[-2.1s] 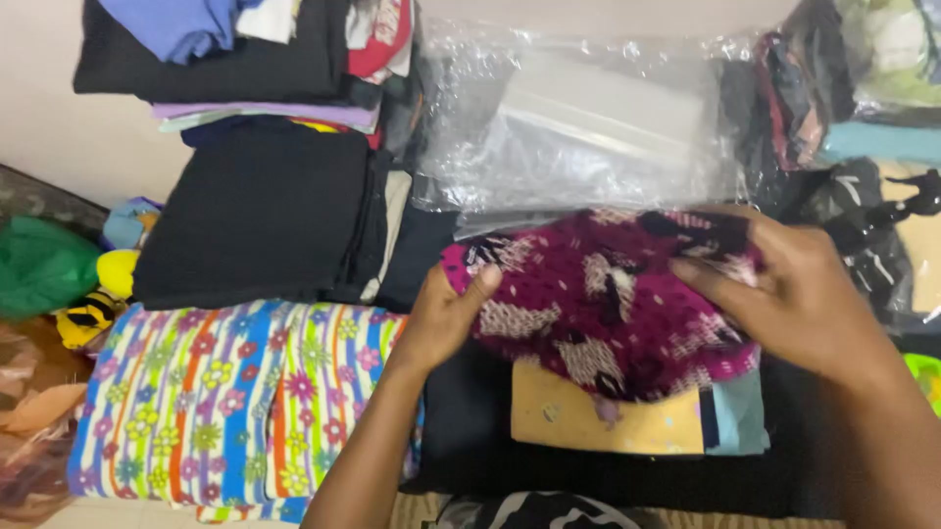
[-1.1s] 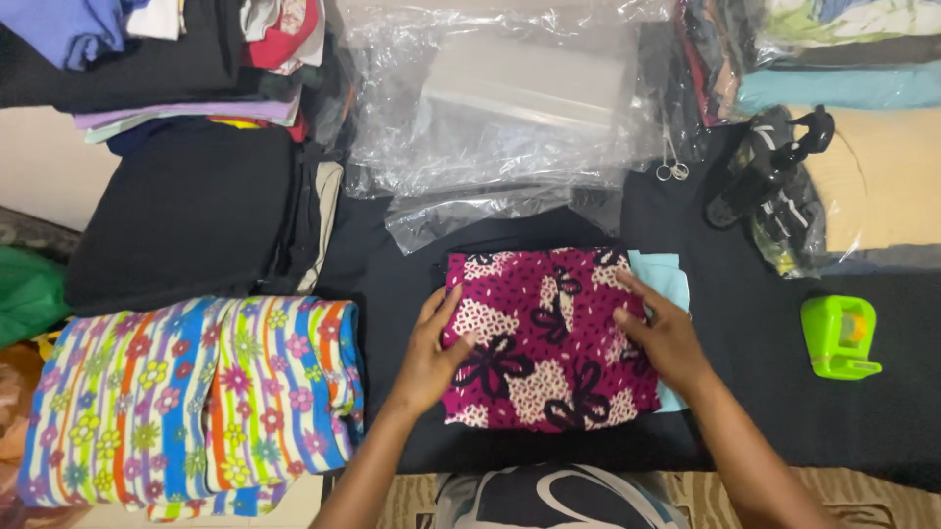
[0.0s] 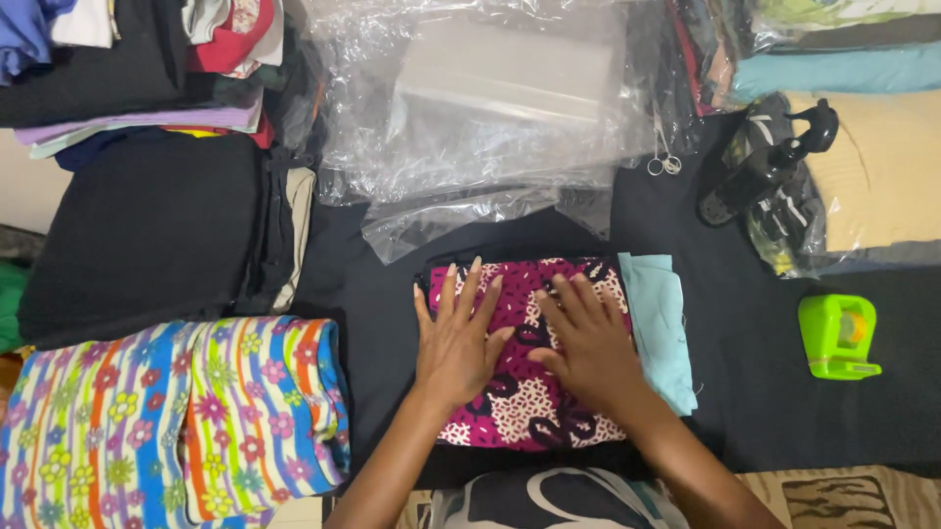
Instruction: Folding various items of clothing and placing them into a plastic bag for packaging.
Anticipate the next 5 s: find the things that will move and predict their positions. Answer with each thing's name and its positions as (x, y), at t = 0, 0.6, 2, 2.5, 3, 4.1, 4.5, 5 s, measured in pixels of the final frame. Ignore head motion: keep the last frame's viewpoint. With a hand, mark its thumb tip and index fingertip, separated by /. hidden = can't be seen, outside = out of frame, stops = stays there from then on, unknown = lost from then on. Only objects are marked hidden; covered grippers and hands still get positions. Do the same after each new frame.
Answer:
black spray bottle: (760, 169) (760, 169) (709, 432) (705, 399) (588, 304) (511, 260) (530, 267) (623, 267)
left hand: (509, 331)/(498, 280) (542, 487)/(552, 392) (568, 372)/(570, 383) (581, 458)/(606, 394) (451, 383)/(405, 338) (419, 398)/(421, 386) (415, 400)/(413, 386) (415, 381)/(410, 358)
right hand: (526, 359)/(538, 295) (777, 171)/(898, 127) (616, 413)/(615, 393) (689, 404)/(681, 367) (541, 332)/(544, 297) (387, 361)/(402, 325) (399, 325)/(410, 298) (535, 268)/(544, 253)

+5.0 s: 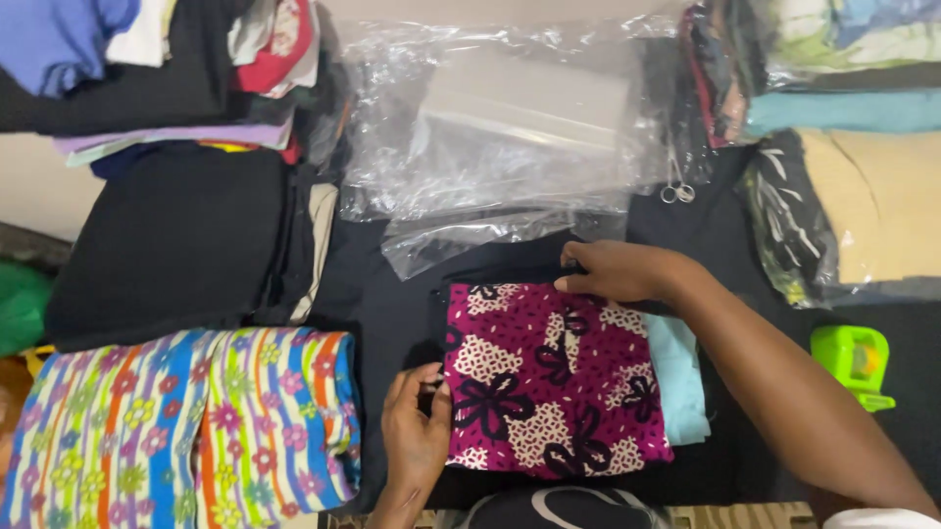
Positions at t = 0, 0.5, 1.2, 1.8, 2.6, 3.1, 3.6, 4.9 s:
black spray bottle: (647, 287) (743, 343) (817, 223) (771, 188) stops
left hand: (443, 394)/(439, 371) (552, 322)/(546, 289) (565, 299)/(550, 285) (555, 290)/(545, 289) (511, 423)/(498, 366) (508, 460)/(507, 392) (524, 351)/(507, 303) (460, 323)/(433, 278)
right hand: (565, 285)/(573, 270) (672, 311)/(666, 309) (840, 167)/(855, 149) (831, 164)/(921, 123) (589, 357)/(603, 304) (561, 473)/(563, 400) (546, 426)/(552, 332) (608, 294)/(617, 256)

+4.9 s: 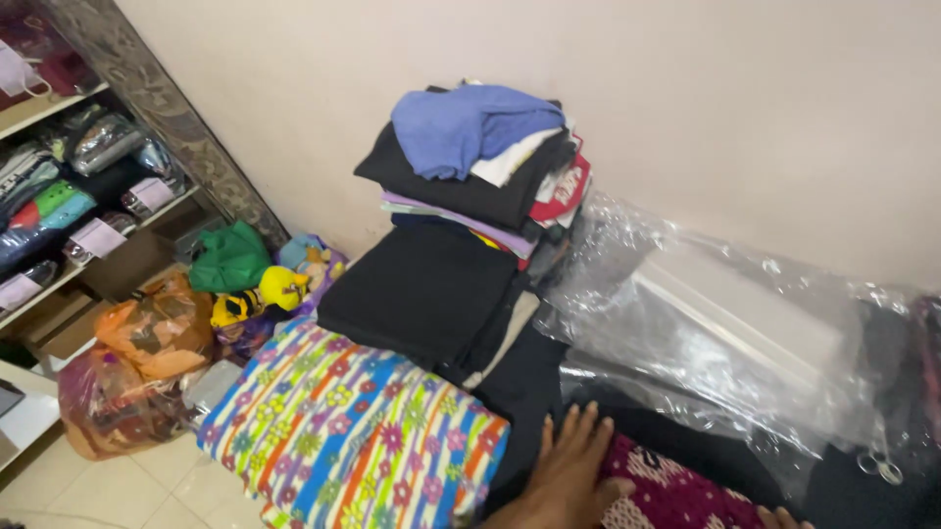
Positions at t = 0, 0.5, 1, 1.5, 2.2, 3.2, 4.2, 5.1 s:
folded blue T-shirt: (470, 126) (470, 126) (487, 151) (487, 135) (484, 101) (768, 338) outside outside
left hand: (624, 486)/(606, 424) (423, 178)/(417, 175) (435, 153)/(421, 159) (431, 138)/(420, 142) (449, 66)/(440, 86) (734, 230)/(730, 229) (605, 522)/(597, 448) outside/(577, 464)
right hand: outside/(764, 500) (607, 305)/(600, 304) (498, 171)/(495, 191) (496, 176)/(500, 194) (534, 147)/(521, 160) (882, 492)/(841, 427) outside outside

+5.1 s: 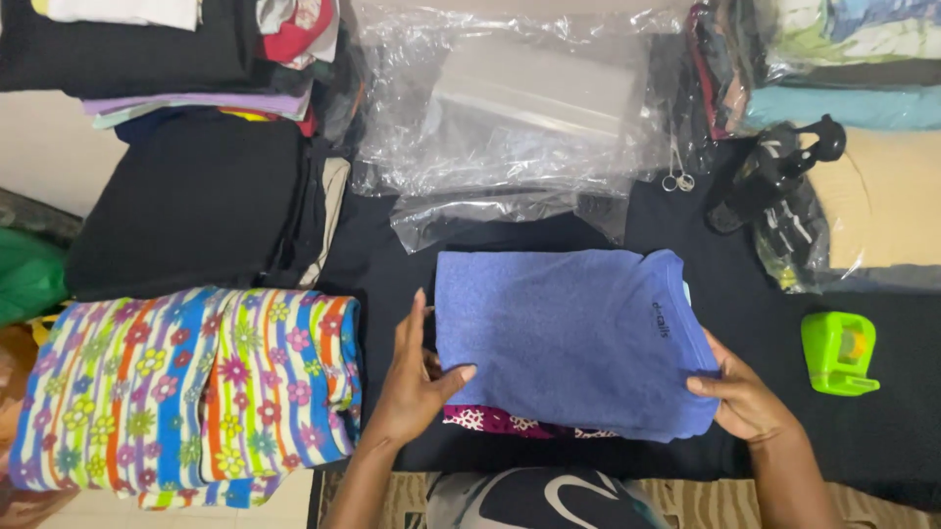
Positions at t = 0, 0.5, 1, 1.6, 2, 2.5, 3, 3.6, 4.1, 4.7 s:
black spray bottle: (767, 176) (767, 176) (767, 176) (767, 176) (767, 176) (767, 176) (762, 172) (597, 246) (631, 259) (702, 274)
left hand: (465, 371)/(416, 294) (461, 367)/(440, 301) (494, 309)/(464, 266) (475, 268)/(470, 268) (470, 269)/(463, 278) (476, 267)/(471, 248) (461, 272)/(461, 260) (485, 263)/(485, 260) (485, 260)/(485, 261) (490, 261)/(489, 250)
right hand: (690, 390)/(674, 326) (686, 391)/(673, 327) (697, 337)/(714, 295) (651, 266)/(639, 246) (686, 279)/(673, 264) (799, 199)/(864, 174) (776, 150)/(791, 112) (532, 277)/(514, 267) (563, 280)/(556, 267) (643, 280)/(648, 272)

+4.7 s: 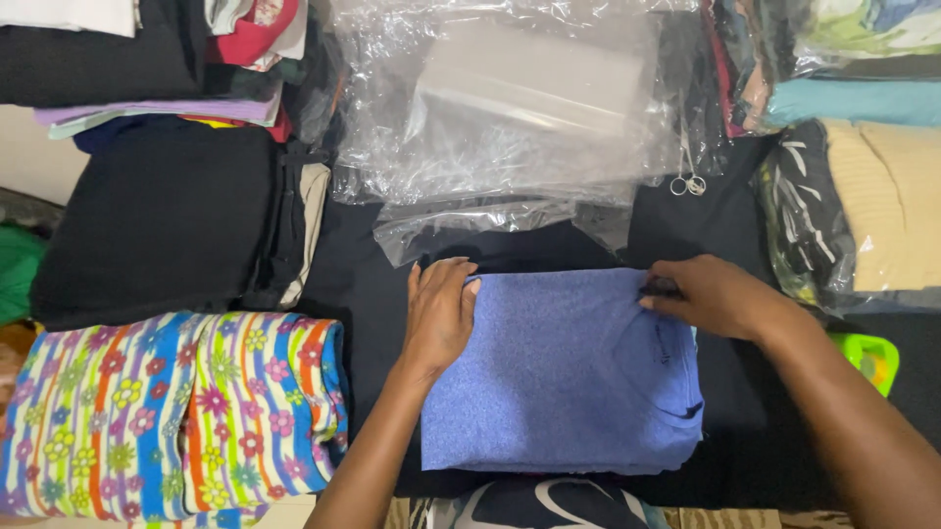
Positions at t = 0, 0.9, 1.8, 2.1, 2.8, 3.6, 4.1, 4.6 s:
black spray bottle: (713, 301) (575, 236) (701, 280) (706, 418) (662, 520) (646, 511) outside (728, 493)
left hand: (477, 286)/(476, 272) (471, 307)/(470, 301) (509, 358)/(508, 334) (539, 481)/(539, 447) (517, 454)/(522, 453) (522, 446)/(521, 439) (510, 462)/(517, 450) (484, 463)/(487, 454)
right hand: (646, 305)/(653, 293) (466, 273)/(495, 281) (628, 294)/(631, 275) (636, 424)/(628, 398) (554, 509)/(556, 476) (545, 487)/(552, 463) (613, 477)/(628, 464) (680, 459)/(688, 438)

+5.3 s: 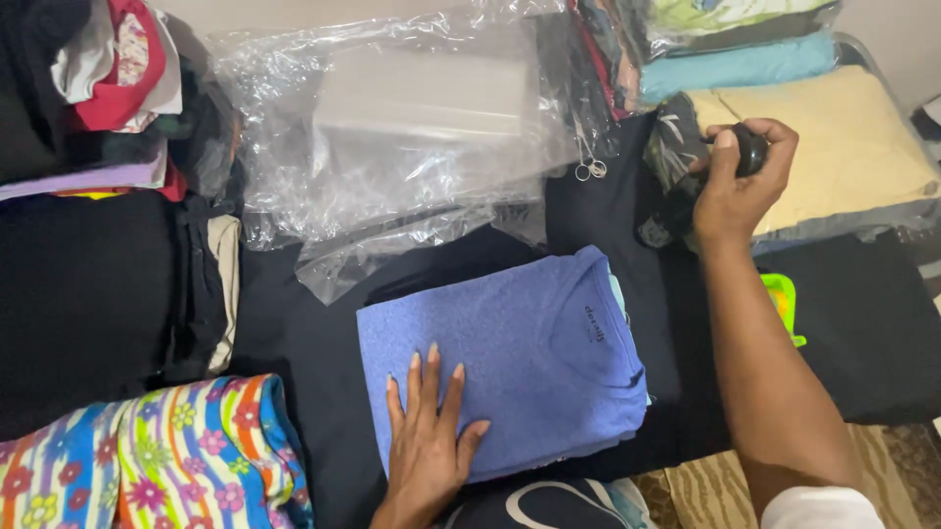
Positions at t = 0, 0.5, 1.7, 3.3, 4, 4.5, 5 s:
left hand: (484, 423)/(460, 369) (476, 411)/(443, 352) (468, 451)/(426, 391) (415, 375)/(365, 357) (336, 353)/(316, 329) outside/(43, 155) (5, 136)/(48, 150)
right hand: (725, 138)/(750, 127) (691, 196)/(766, 158) (511, 427)/(517, 365) unknown

